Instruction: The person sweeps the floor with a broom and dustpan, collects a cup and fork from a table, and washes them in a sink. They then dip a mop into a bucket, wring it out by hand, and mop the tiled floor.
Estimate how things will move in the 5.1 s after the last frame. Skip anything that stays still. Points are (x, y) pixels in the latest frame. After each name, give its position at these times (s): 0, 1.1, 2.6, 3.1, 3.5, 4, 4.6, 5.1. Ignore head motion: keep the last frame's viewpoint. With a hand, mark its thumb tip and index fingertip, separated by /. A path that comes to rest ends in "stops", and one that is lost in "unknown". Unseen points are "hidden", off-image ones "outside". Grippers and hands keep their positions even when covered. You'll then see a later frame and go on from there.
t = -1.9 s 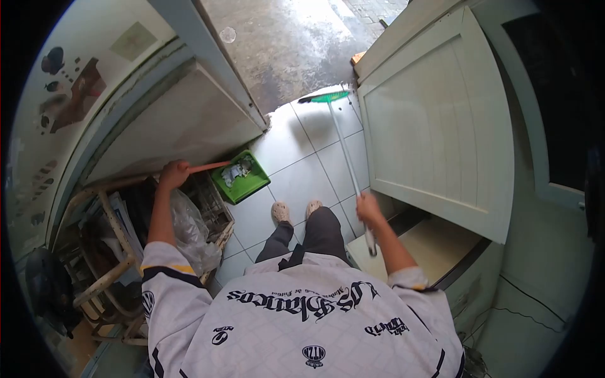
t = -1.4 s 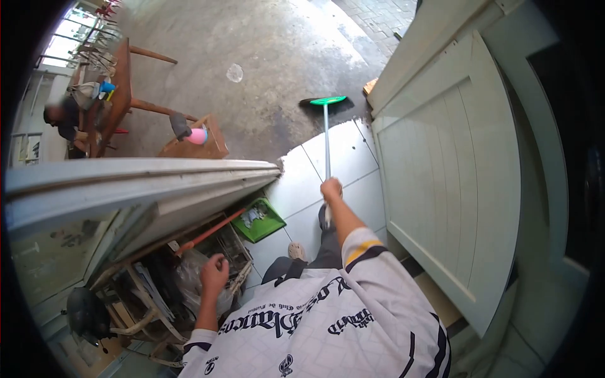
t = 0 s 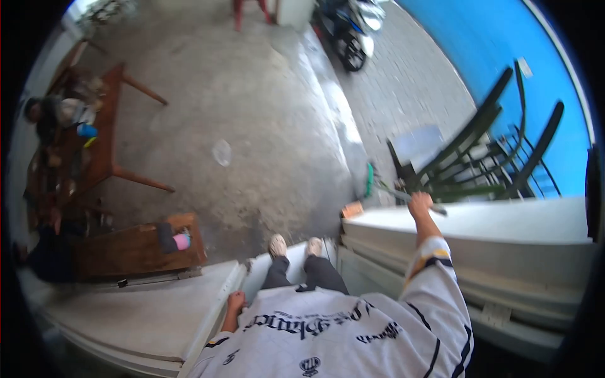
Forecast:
green broom with grey handle: (374, 182) (320, 233) (231, 321) (230, 330) (230, 330) (230, 330) (230, 330) hidden
left hand: (242, 292)/(245, 294) (311, 360)/(310, 357) outside outside outside outside (266, 362)/(266, 353) (214, 274)/(219, 263)
right hand: (414, 203)/(416, 203) (378, 242)/(373, 236) (192, 346)/(190, 343) outside/(238, 376) outside outside (328, 348)/(329, 339) (265, 245)/(268, 227)

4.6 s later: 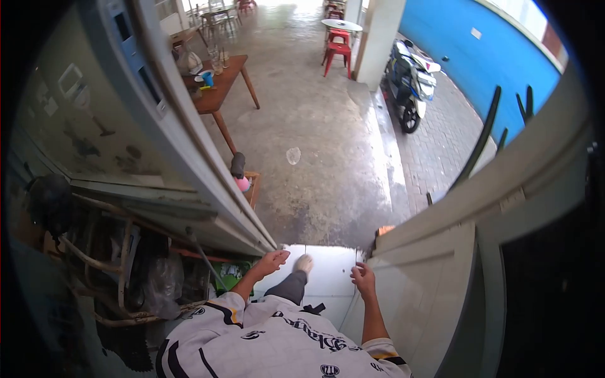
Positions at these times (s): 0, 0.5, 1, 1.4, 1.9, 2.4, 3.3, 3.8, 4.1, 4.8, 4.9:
fork with dark blue handle: hidden hidden (200, 76) (200, 76) (200, 76) (200, 76) (200, 76) (200, 76) (200, 76) (189, 84) (186, 83)
left hand: (287, 255)/(289, 255) (295, 145)/(298, 149) (263, 93)/(263, 98) (234, 59)/(231, 65) (220, 56)/(207, 59) (221, 57)/(212, 60) (217, 52)/(209, 57) (205, 60)/(203, 63) (198, 73)/(191, 76) (191, 82)/(189, 84) (189, 81)/(187, 82)
right hand: (354, 269)/(356, 264) (336, 140)/(340, 137) (288, 70)/(289, 68) (245, 59)/(246, 56) (225, 50)/(221, 43) (221, 54)/(217, 49) (221, 54)/(215, 50) (231, 47)/(226, 44) (238, 46)/(234, 41) stops

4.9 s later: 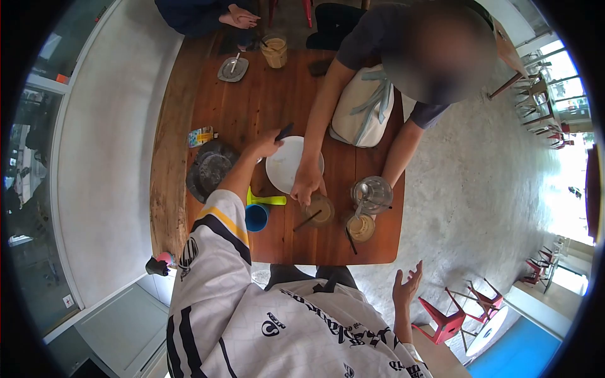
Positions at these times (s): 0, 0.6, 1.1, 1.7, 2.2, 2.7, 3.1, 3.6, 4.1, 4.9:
fork with dark blue handle: (280, 136) (280, 138) (285, 143) (229, 182) (207, 318) (203, 376) outside (141, 375) (106, 353) (51, 281)
blue plastic cup: (255, 217) (255, 217) (255, 217) (255, 217) (255, 217) (250, 266) (220, 307) (119, 338) (91, 325) (42, 250)
left hand: (282, 144)/(282, 137) (280, 147)/(278, 141) (283, 152)/(282, 146) (242, 177)/(245, 170) (198, 316)/(204, 310) outside/(196, 374) outside (136, 376)/(136, 373) (102, 354)/(103, 351) (49, 280)/(50, 278)
right hand: (401, 273)/(423, 262) (402, 274)/(424, 259) (398, 278)/(421, 262) (359, 318)/(350, 300) (249, 240)/(255, 210) (236, 296)/(240, 281) (212, 325)/(204, 320) (118, 354)/(108, 343) (91, 340)/(83, 330) (39, 263)/(35, 252)

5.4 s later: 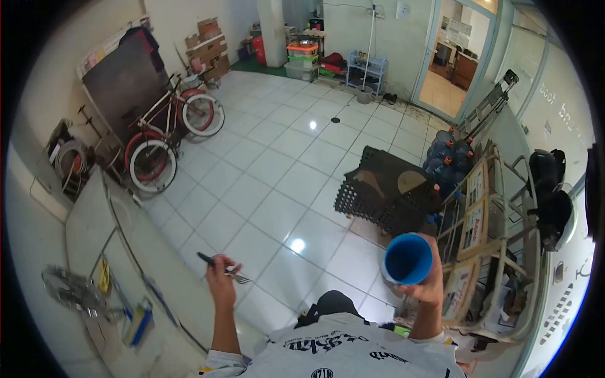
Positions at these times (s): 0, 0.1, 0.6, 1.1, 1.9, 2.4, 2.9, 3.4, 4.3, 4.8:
fork with dark blue handle: (223, 268) (240, 220) (235, 127) (294, 58) (359, 47) (396, 35) hidden hidden (441, 51) (451, 54)
blue plastic cup: (407, 260) (389, 203) (341, 54) (343, 10) (392, 10) (411, 14) (416, 31) (411, 36) (444, 49) (454, 52)
glass door with white frame: (454, 59) (454, 59) (454, 59) (454, 59) (454, 59) (454, 59) (454, 59) (445, 55) (478, 108) (481, 101)
left hand: (217, 259)/(225, 259) (240, 211)/(246, 214) (234, 119)/(236, 124) (295, 55)/(295, 58) (360, 45)/(360, 47) (398, 36)/(398, 36) (415, 38)/(412, 37) (410, 41)/(407, 40) (442, 52)/(443, 53) (454, 55)/(453, 56)
right hand: (400, 290)/(414, 239) (387, 239)/(401, 200) (344, 80)/(349, 68) (343, 22)/(343, 19) (391, 13)/(389, 9) (411, 16)/(410, 14) (415, 35)/(416, 34) (430, 51)/(431, 51) (450, 73)/(451, 78) (462, 78)/(462, 82)

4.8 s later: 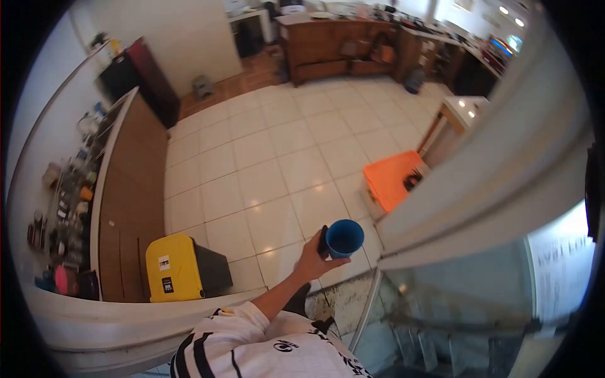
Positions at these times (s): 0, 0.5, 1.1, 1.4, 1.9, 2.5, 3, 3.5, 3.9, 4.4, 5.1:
fork with dark blue handle: (323, 240) (271, 130) (196, 93) (157, 104) (131, 103) (111, 102) (96, 112) (97, 117) (104, 124) (107, 127) (109, 122)
blue plastic cup: (343, 238) (279, 118) (200, 80) (163, 79) (164, 67) (124, 80) (110, 113) (110, 127) stops
glass door with white frame: (463, 298) (372, 211) hidden hidden hidden hidden hidden (97, 107) stops
white faucet lever: hidden hidden hidden hidden hidden (87, 133) (87, 133) (87, 133) (87, 133) (86, 129) (85, 119)
left hand: (347, 259)/(336, 234) (280, 128)/(271, 118) (202, 84)/(194, 85) (163, 94)/(156, 100) (127, 100)/(130, 100) (108, 104)/(110, 104) (95, 113)/(95, 114) (97, 117)/(97, 119) (103, 123)/(103, 125) stops
right hand: (416, 349)/(413, 346) (379, 191)/(380, 192) (199, 83)/(201, 73) (165, 81)/(161, 76) (163, 69)/(168, 63) (124, 81)/(125, 78) (111, 113)/(110, 111) (112, 126)/(108, 126) (90, 115)/(88, 116) (88, 123)/(88, 125) (94, 118)/(93, 119)

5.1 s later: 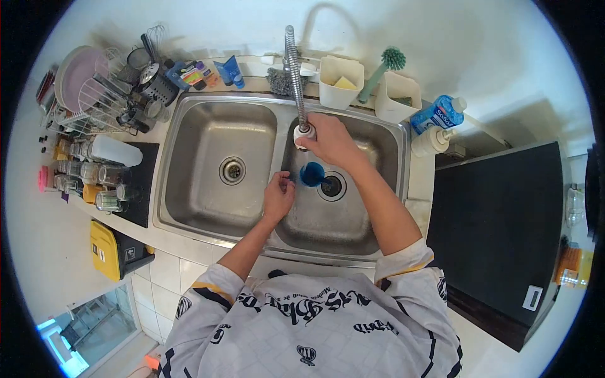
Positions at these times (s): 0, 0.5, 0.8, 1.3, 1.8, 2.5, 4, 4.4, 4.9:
left hand: (290, 183)/(287, 175) (293, 185)/(292, 177) (294, 178)/(296, 174) (314, 155)/(317, 162) (307, 150)/(315, 150) (324, 216)/(322, 202) (331, 273)/(331, 250) (297, 308)/(297, 285) outside/(242, 376)
right hand: (301, 140)/(309, 127) (306, 144)/(313, 129) (304, 142)/(309, 124) (318, 158)/(315, 158) (306, 152)/(311, 156) (327, 120)/(329, 110) (355, 236)/(363, 230) (323, 246)/(332, 221) (267, 324)/(269, 307)

